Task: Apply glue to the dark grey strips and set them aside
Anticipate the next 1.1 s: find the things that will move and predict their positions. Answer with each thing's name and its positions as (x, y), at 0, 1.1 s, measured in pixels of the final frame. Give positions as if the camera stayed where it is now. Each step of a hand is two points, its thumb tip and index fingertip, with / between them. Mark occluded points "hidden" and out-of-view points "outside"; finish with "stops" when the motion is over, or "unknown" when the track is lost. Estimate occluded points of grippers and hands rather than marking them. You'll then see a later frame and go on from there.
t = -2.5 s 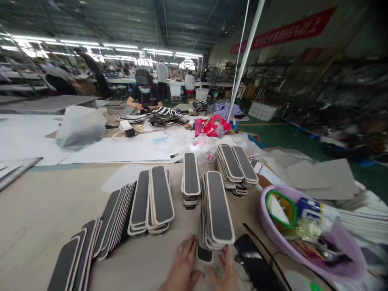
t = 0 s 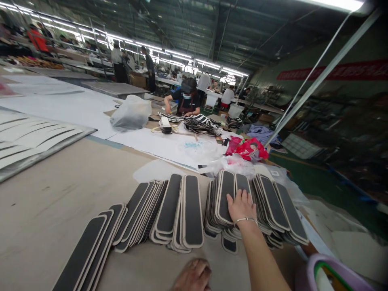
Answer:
right hand: (229, 195)/(240, 191) (217, 200)/(228, 189)

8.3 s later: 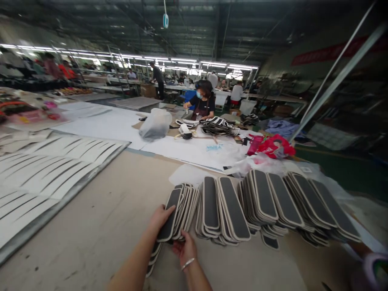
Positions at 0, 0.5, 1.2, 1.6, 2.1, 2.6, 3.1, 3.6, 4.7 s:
fanned bundle of dark grey strips: (169, 218) (177, 214) (181, 206) (186, 211) (184, 211) (190, 207) stops
left hand: (173, 204)/(168, 211) (183, 201)/(174, 201) (185, 196)/(176, 196) (190, 198)/(181, 192) (183, 182)/(177, 182) (201, 188)/(190, 181) (186, 188)/(180, 193) (193, 195)/(183, 192) (184, 202)/(181, 198)
right hand: (182, 228)/(177, 232) (187, 231)/(186, 237) unknown

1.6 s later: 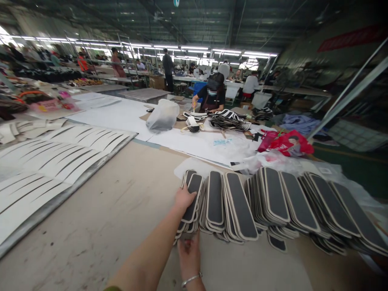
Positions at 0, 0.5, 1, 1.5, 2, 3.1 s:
left hand: (195, 191)/(186, 185) (189, 175)/(183, 174) (206, 183)/(196, 174) (191, 182)/(185, 185) (198, 189)/(188, 185) (189, 195)/(185, 190)
right hand: (179, 239)/(193, 226) (190, 232)/(193, 234) (192, 230)/(194, 234) (193, 228)/(195, 231) (185, 236)/(191, 240) (199, 178)/(201, 168)

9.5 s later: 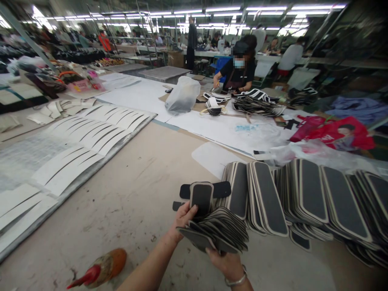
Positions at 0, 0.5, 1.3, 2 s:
fanned bundle of dark grey strips: (216, 229) (206, 225) (209, 252) (200, 241)
left hand: (197, 206)/(203, 201) (187, 196)/(204, 207) (185, 220)/(192, 218) (206, 285)/(209, 250)
right hand: (208, 245)/(205, 243) (204, 242)/(199, 233) (218, 271)/(217, 231) (197, 270)/(214, 233)

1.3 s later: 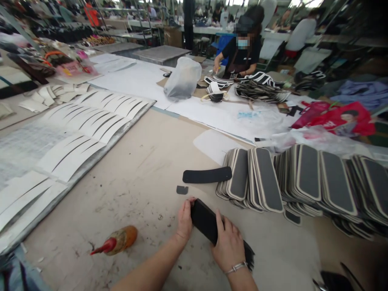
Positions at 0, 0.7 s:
fanned bundle of dark grey strips: (211, 226) (204, 217)
left hand: (189, 201)/(195, 200) (210, 249)/(212, 224)
right hand: (219, 242)/(218, 210) (201, 239)/(216, 210)

